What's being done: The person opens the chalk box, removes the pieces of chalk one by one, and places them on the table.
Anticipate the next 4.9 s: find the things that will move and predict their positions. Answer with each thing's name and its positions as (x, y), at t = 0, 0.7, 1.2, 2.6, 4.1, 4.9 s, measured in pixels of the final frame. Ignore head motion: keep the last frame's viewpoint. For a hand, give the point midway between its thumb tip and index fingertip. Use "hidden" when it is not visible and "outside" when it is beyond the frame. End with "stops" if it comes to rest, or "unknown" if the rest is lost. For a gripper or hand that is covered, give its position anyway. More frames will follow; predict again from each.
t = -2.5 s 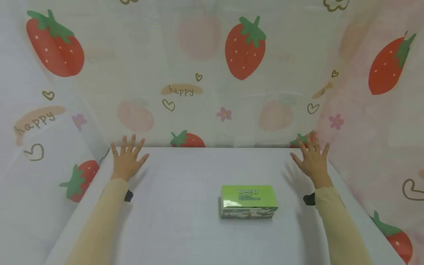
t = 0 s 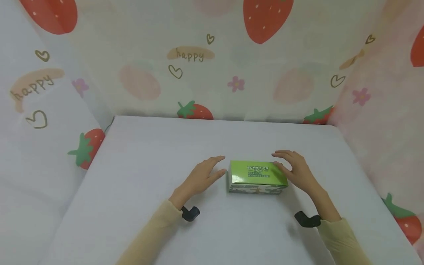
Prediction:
left hand: (222, 161) (233, 170) (231, 170) (233, 170) (233, 169) (243, 162)
right hand: (267, 158) (255, 172) (254, 172) (284, 143) (290, 164) (306, 162)

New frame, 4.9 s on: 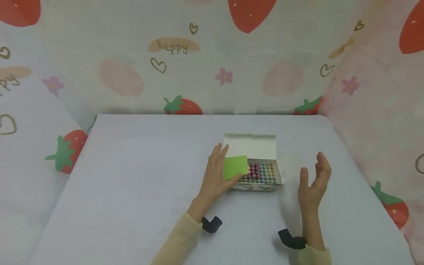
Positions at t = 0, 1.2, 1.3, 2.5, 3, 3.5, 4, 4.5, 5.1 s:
left hand: (233, 160) (227, 155) (222, 154) unknown
right hand: (297, 157) (262, 157) (261, 157) (257, 157) stops

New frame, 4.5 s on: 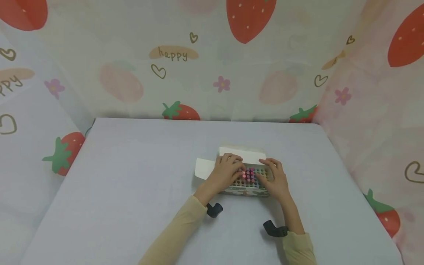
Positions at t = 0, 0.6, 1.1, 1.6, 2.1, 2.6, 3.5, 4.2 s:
salmon-orange chalk stick: (244, 172) (245, 168) (238, 164) (221, 161) (200, 170) (184, 179) (180, 182) (176, 180)
left hand: (239, 169) (241, 164) (234, 159) (218, 155) (196, 159) (184, 167) (181, 168) (177, 167)

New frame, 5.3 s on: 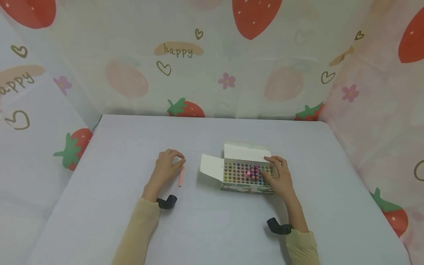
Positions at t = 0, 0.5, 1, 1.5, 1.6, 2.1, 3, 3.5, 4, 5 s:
pink chalk stick: (248, 173) (248, 173) (248, 173) (248, 173) (248, 173) (248, 173) (250, 167) (241, 159) (222, 160) (193, 169)
left hand: (184, 157) (200, 153) (226, 161) (239, 169) (241, 170) (243, 171) (245, 164) (238, 157) (221, 154) (194, 162)

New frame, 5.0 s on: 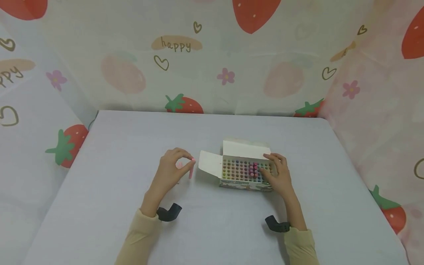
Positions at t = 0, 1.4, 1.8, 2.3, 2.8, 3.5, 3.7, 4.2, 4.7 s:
pink chalk stick: (191, 169) (173, 174) stops
left hand: (193, 160) (174, 160) (175, 160) (175, 158) (183, 151) (219, 158) (227, 161) (242, 172) (246, 173)

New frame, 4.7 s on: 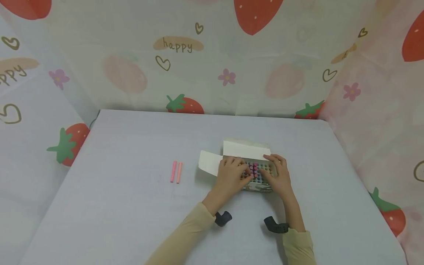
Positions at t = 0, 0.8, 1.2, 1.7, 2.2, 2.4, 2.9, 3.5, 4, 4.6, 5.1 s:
dark purple chalk stick: (252, 175) (253, 173) (254, 170) (247, 165) (236, 161) (229, 159) (206, 158) (183, 157) (168, 167) (166, 172) (169, 172)
left hand: (245, 173) (246, 170) (246, 167) (241, 161) (231, 155) (224, 155) (203, 152) (178, 151) (166, 158) (167, 161) (171, 160)

